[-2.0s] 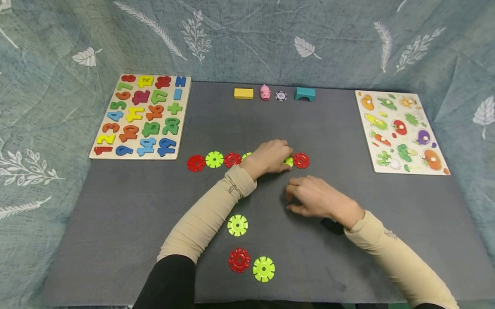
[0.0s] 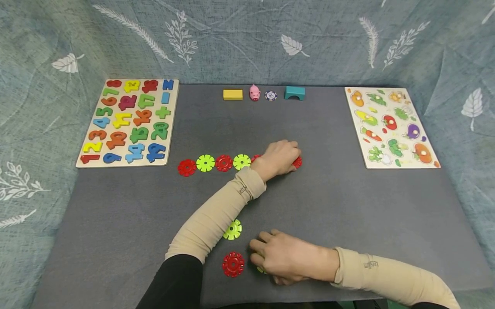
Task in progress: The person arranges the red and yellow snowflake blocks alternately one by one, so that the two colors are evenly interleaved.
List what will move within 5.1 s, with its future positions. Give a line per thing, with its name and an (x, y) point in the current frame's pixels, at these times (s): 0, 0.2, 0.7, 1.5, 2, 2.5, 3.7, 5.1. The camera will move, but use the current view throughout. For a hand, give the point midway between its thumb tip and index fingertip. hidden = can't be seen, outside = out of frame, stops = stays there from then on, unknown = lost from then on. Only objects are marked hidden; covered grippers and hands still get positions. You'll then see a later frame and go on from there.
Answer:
yellow-green snowflake block: (265, 264) (273, 249) (309, 194) (312, 161) stops
right hand: (256, 262) (263, 246) (295, 194) (299, 164) (296, 163) (296, 163) (243, 249) (227, 271)

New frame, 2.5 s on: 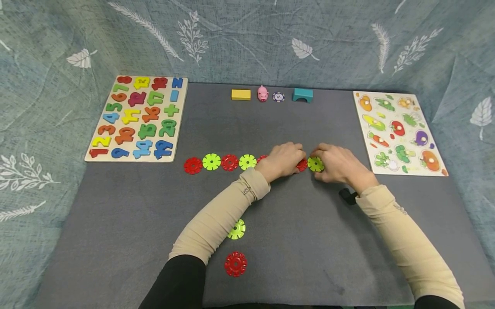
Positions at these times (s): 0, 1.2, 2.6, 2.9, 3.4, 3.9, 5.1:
red snowflake block: (236, 264) (236, 264) hidden (237, 269) (270, 241) (300, 215) (333, 164)
right hand: (302, 165) (247, 249) (230, 270) (232, 268) (244, 264) (286, 215) (317, 167)

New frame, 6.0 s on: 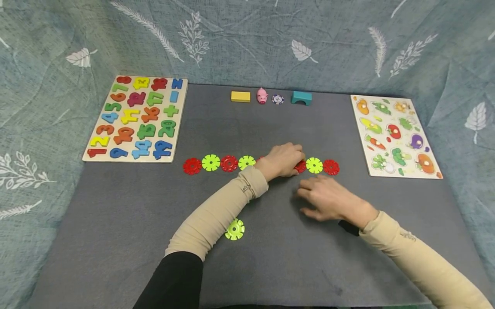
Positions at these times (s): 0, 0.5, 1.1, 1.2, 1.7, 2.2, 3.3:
yellow-green snowflake block: (234, 229) (234, 229) (237, 236) (236, 238) (240, 245) (272, 235) (349, 168)
right hand: (289, 202) (233, 234) (227, 234) (227, 234) (232, 243) (262, 232) (333, 170)

